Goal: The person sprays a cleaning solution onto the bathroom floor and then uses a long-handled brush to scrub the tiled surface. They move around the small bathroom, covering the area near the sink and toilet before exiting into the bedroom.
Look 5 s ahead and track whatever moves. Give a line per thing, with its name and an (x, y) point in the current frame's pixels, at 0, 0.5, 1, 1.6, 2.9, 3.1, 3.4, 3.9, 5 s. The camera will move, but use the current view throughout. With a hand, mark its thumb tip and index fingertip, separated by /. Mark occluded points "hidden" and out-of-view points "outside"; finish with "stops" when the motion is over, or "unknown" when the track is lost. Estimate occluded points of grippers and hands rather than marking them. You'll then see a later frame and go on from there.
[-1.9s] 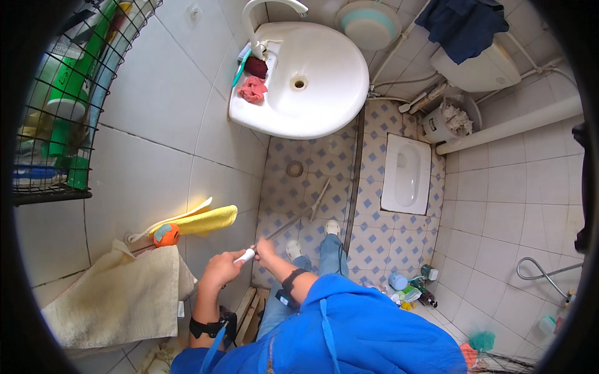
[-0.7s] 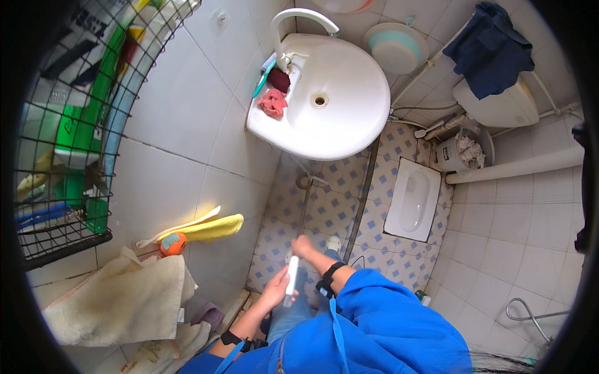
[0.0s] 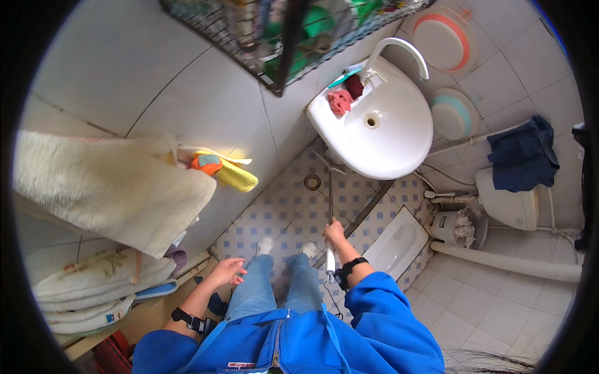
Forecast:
long-handled floor brush with white grip: (331, 208) (332, 217) (336, 225) (336, 232) (327, 223) (331, 226) (332, 235) (318, 231) (356, 198)
left hand: (240, 264)/(244, 260) (219, 273)/(222, 269) (218, 280)/(222, 276) (228, 253)/(232, 248) (215, 264)/(218, 256) (211, 263)/(214, 255) (212, 268)/(215, 261) (214, 265)/(216, 257) (223, 276)/(224, 269)
right hand: (327, 227)/(332, 218) (335, 234)/(337, 227) (345, 251)/(346, 240) (352, 275)/(353, 279) (353, 252)/(350, 239) (357, 261)/(354, 247) (363, 277)/(362, 265) (360, 271)/(355, 256) (419, 201)/(402, 197)

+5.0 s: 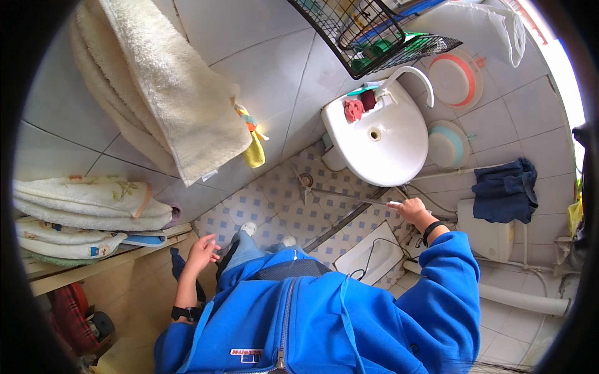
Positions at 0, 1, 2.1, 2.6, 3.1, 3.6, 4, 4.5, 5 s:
long-handled floor brush with white grip: (348, 196) (330, 221) (297, 168) (303, 175) (316, 201) (327, 215) (292, 226) (287, 229) (282, 206)
left hand: (213, 241)/(215, 236) (275, 216)/(278, 215) (271, 156)/(283, 153) (278, 160)/(290, 156) (286, 195)/(290, 187) (307, 240)/(310, 228) (261, 248)/(269, 235) (254, 229)/(264, 222) (249, 202)/(261, 198)
right hand: (404, 210)/(389, 204) (320, 221)/(314, 226) (320, 309)/(314, 309) (320, 304)/(317, 303) (330, 293)/(329, 293) (316, 217)/(316, 228) (252, 238)/(251, 235) (265, 216)/(259, 219) (262, 191)/(256, 193)

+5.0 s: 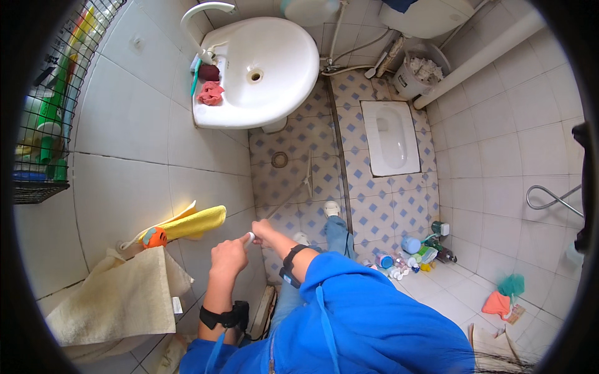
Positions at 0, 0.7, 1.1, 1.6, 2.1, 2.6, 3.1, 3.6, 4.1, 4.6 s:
long-handled floor brush with white grip: (280, 207) (279, 213) (273, 207) (285, 175) (268, 148) (222, 154) (226, 152) stops
left hand: (244, 252)/(248, 236) (278, 286)/(275, 252) (270, 194)/(264, 188) (294, 158)/(290, 154) (264, 121)/(262, 115) (192, 128)/(186, 132) (183, 111)/(190, 118) (216, 134)/(219, 141) (295, 221)/(289, 217) (338, 193)/(332, 193)
right hand: (252, 222)/(252, 228) (271, 226)/(274, 233) (324, 185)/(322, 189) (425, 207)/(423, 211) (422, 245)/(422, 247) (415, 235)/(416, 239) (400, 283)/(396, 286) (377, 308)/(372, 310) (349, 334)/(345, 334) (300, 341)/(295, 340)

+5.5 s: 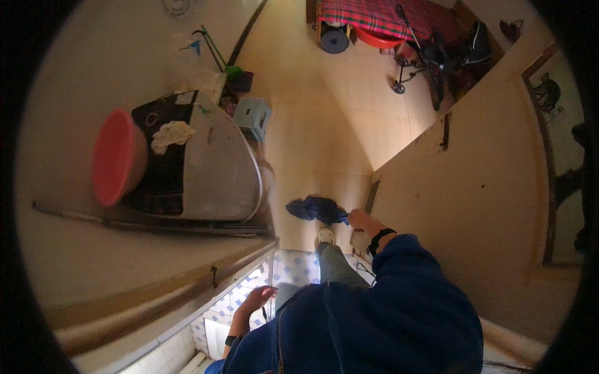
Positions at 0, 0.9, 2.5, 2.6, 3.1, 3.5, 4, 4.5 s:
left hand: (272, 291)/(276, 290) (276, 190)/(272, 196) (283, 147)/(278, 151) (284, 143)/(278, 147) (300, 110)/(297, 112) (342, 113)/(339, 113) (328, 98)/(324, 98) (318, 107)/(315, 106)
right hand: (348, 218)/(355, 221) (381, 209)/(381, 216) (369, 197)/(370, 200) (368, 197)/(368, 201) (312, 232)/(310, 236) (253, 234)/(248, 233) (242, 275)/(238, 278) (261, 281)/(260, 285)

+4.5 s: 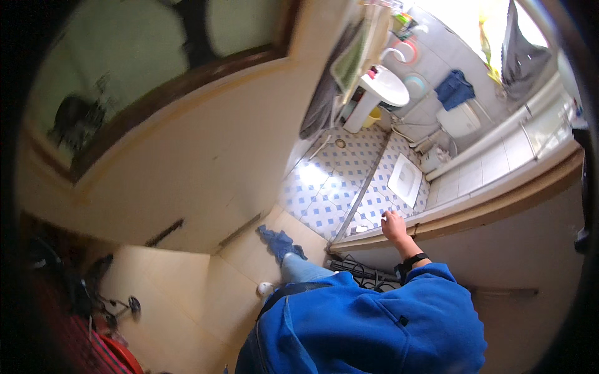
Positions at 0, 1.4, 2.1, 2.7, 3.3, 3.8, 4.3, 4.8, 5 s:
black baby stroller: (82, 295) (82, 295) (82, 295) (82, 295) (82, 295) (82, 295) (82, 295) (82, 295) (58, 297)
left hand: (247, 339)/(249, 342) (232, 299)/(232, 301) (236, 300)/(237, 302) (237, 320)/(241, 322) (266, 350)/(270, 349) (253, 364)/(255, 361) outside/(194, 373) outside outside
right hand: (384, 219)/(385, 217) (506, 200)/(514, 190) (507, 201)/(514, 192) (493, 190)/(503, 181) (218, 250)/(209, 244) (151, 328)/(147, 325) (116, 304)/(114, 297) (99, 359)/(94, 351) (100, 364)/(92, 354)

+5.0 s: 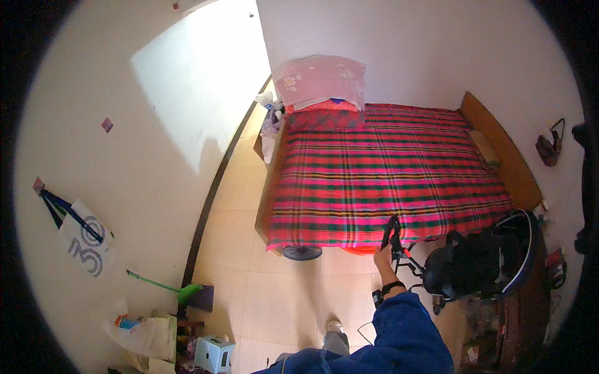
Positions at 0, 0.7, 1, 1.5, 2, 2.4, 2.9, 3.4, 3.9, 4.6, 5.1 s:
black baby stroller: (465, 266) (432, 260) (396, 266) (380, 277) (356, 279) (287, 277) (244, 241) (224, 213) (228, 200) (235, 192) (227, 191)
left hand: (245, 373)/(245, 373) (244, 341)/(246, 340) (271, 332)/(274, 330) outside outside outside (259, 348)/(263, 359) (192, 312)/(197, 312) (150, 269)/(141, 271) (153, 278)/(151, 278) (150, 288)/(149, 288)
right hand: (375, 245)/(391, 243) (332, 324)/(345, 323) (292, 356)/(303, 354) (403, 335)/(416, 330) (380, 333)/(382, 314) (312, 322)/(323, 304) outside/(257, 359) (236, 314)/(236, 304) (223, 287)/(225, 278) (214, 269)/(217, 263) (192, 266)/(198, 260)

